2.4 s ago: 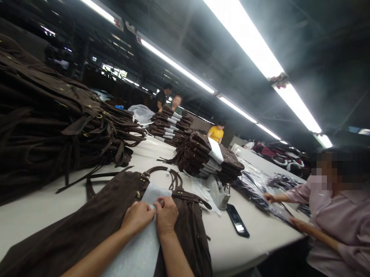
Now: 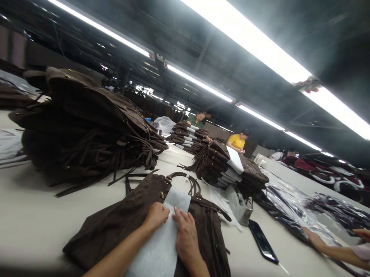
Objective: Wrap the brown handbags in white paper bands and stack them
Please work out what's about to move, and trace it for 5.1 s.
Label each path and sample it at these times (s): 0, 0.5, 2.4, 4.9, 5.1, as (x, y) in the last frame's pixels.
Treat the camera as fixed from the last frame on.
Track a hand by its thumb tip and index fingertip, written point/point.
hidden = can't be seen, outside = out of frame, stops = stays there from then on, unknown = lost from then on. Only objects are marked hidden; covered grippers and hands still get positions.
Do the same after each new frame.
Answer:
right hand: (183, 227)/(175, 209) (184, 244)/(177, 222) unknown

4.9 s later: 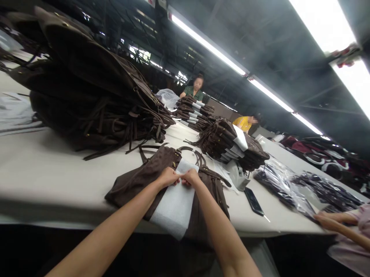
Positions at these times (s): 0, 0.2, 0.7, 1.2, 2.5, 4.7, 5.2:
brown handbag: (173, 196) (173, 196) (173, 196) (173, 196) (176, 198) (170, 207) (167, 208)
white paper band: (178, 200) (178, 199) (175, 203) (177, 199) (182, 200) (179, 206) (173, 208)
piece of clear tape: (180, 176) (180, 178) (180, 177) (185, 175) (194, 173) hidden hidden
left hand: (184, 175)/(178, 181) (184, 175)/(178, 181) (182, 173)/(177, 180) (182, 175)/(177, 182) (135, 214)/(132, 202) (155, 241)/(173, 225) (136, 256)/(157, 231)
right hand: (180, 174)/(182, 177) (178, 181)/(182, 182) (178, 184)/(177, 176) (186, 186)/(189, 174) (198, 203)/(198, 188) (216, 225)/(212, 204) (209, 188)/(210, 180)

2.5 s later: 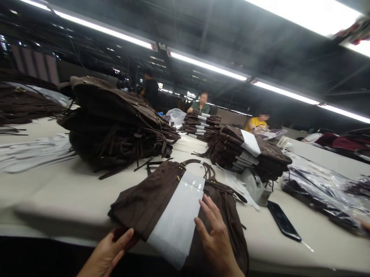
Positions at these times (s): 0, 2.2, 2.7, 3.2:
brown handbag: (178, 215) (170, 225) (169, 227) (170, 224)
white paper band: (180, 217) (175, 224) stops
left hand: (130, 231)/(133, 219) (150, 265)/(171, 246) outside/(149, 252) (108, 231)/(99, 231)
right hand: (197, 220)/(199, 203) (215, 248)/(212, 221) (215, 202)/(219, 193) (218, 210)/(220, 213)

